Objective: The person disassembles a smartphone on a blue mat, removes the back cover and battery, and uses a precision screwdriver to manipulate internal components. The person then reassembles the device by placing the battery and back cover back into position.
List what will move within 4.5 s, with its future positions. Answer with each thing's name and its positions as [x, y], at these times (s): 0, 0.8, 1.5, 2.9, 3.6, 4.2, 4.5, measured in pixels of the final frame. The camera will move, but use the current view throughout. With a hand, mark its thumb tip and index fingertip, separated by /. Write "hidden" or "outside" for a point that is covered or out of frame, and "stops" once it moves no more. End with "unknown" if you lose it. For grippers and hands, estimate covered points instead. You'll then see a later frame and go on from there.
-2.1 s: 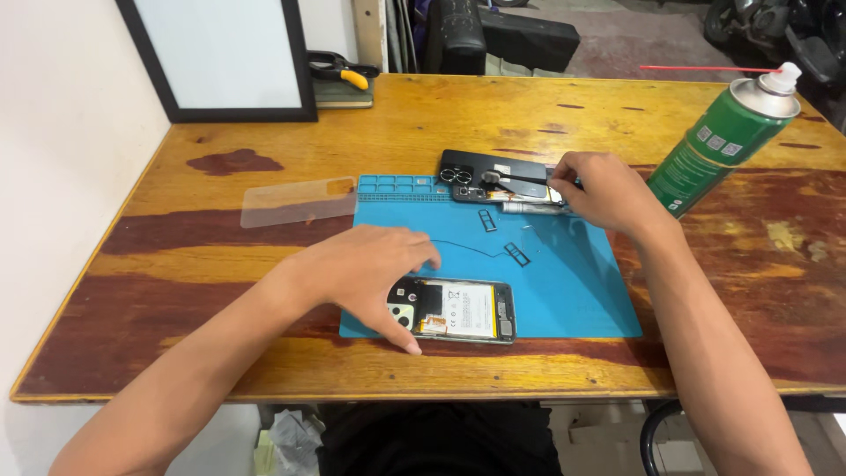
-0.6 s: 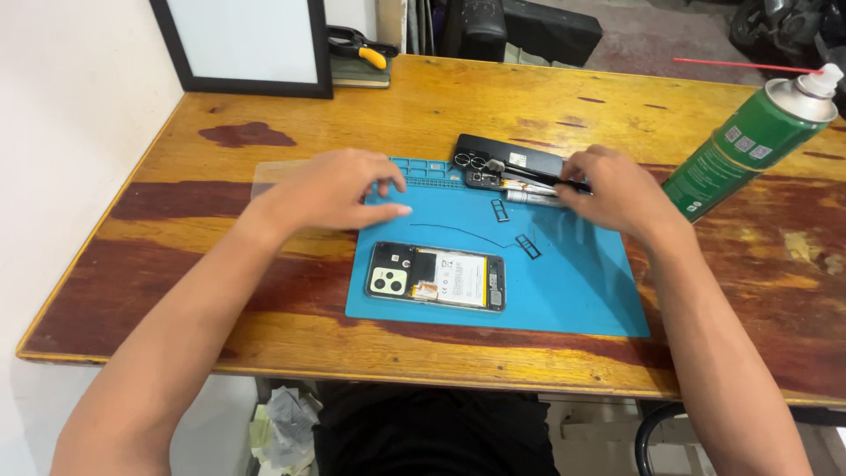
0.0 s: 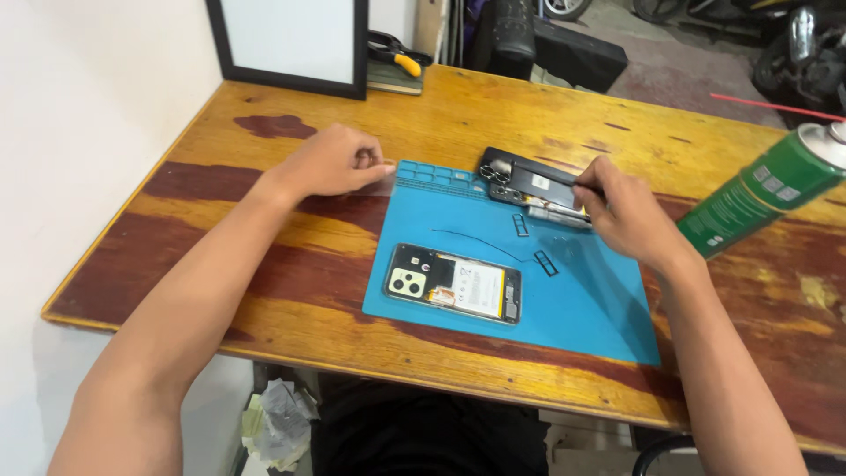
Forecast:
small black cleaning brush: [547, 180] [459, 254] [482, 252] [525, 256] [523, 265] [550, 281] [552, 288]
right hand: [577, 193]/[583, 187] [473, 263]/[486, 263] [496, 259]/[507, 261] [547, 262]/[573, 266] [543, 275]/[572, 275] [575, 284]/[603, 274] [580, 285]/[613, 267]

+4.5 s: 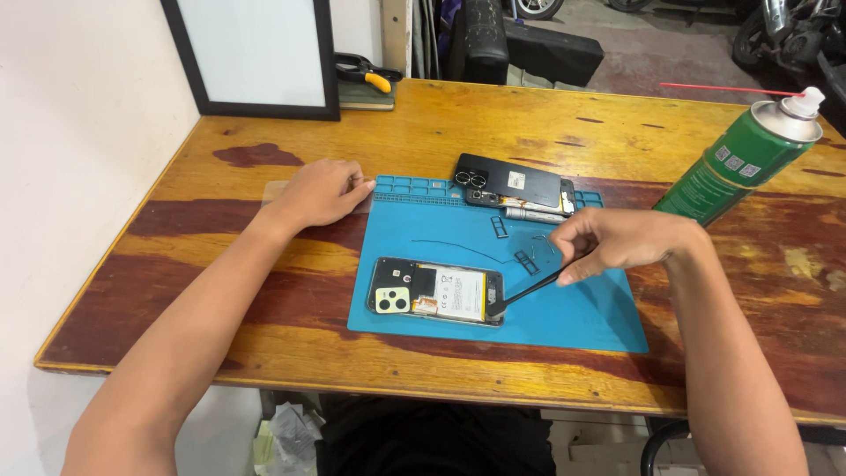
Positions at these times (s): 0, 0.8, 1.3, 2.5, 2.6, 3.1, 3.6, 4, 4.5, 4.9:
small black cleaning brush: [535, 287] [508, 299] [513, 296] [479, 298] [484, 295] [458, 276] [453, 270] [446, 259] [439, 275] [444, 268]
pale square camera lens cover: [391, 300] [391, 300] [393, 302] [384, 234] [386, 234] [388, 234] [391, 235] [396, 232] stops
left hand: [373, 184]/[353, 192] [372, 183]/[353, 192] [385, 340]/[396, 278] [389, 254]/[382, 224] [389, 254]/[382, 224] [391, 253]/[382, 225] [396, 255]/[386, 226] [400, 252]/[399, 226] [406, 252]/[400, 228] [409, 252]/[402, 228]
right hand: [562, 282]/[593, 261] [532, 298]/[561, 277] [532, 296]/[562, 277] [499, 303]/[531, 289] [498, 301]/[531, 287] [465, 285]/[488, 277] [456, 278]/[478, 277] [454, 270]/[480, 271] [445, 287]/[467, 291] [451, 283]/[475, 282]

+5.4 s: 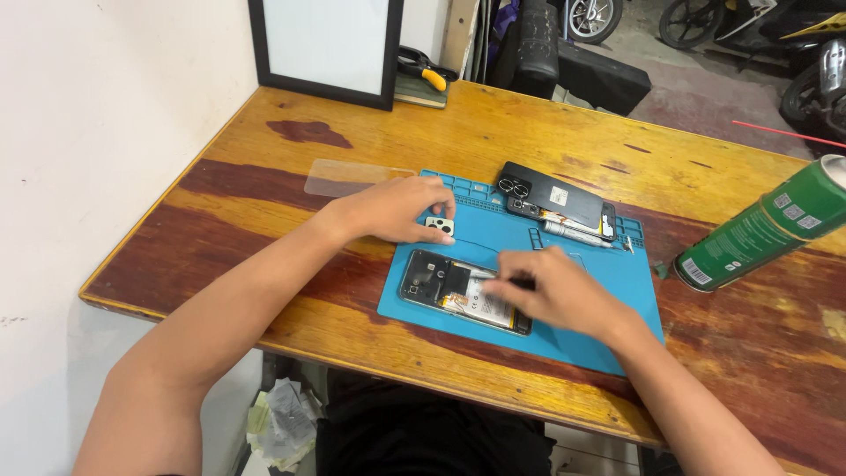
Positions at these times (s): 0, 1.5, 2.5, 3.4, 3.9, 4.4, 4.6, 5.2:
small black cleaning brush: [478, 280] [489, 274] [587, 255] [577, 219] [556, 213] stops
opened smartphone with exposed battery: [465, 292] [465, 292] [465, 292] [465, 292] [468, 290] [455, 278] stops
pale square camera lens cover: [439, 226] [440, 225] [446, 224] [451, 217] [453, 214] [453, 214] hidden hidden
silver precision screwdriver: [574, 234] [574, 234] [574, 234] [574, 234] [566, 235] [579, 210] [547, 227] [531, 230]
left hand: [448, 244]/[443, 220] [447, 244]/[443, 218] [450, 239]/[446, 217] [478, 273]/[478, 245] [477, 327]/[510, 268] [464, 314]/[498, 264] stops
right hand: [487, 292]/[513, 295] [494, 283]/[519, 287] [583, 259]/[614, 258] [572, 239]/[571, 225] [568, 243]/[555, 217] [566, 215]/[570, 175] [538, 231]/[547, 193] [527, 234]/[538, 209]

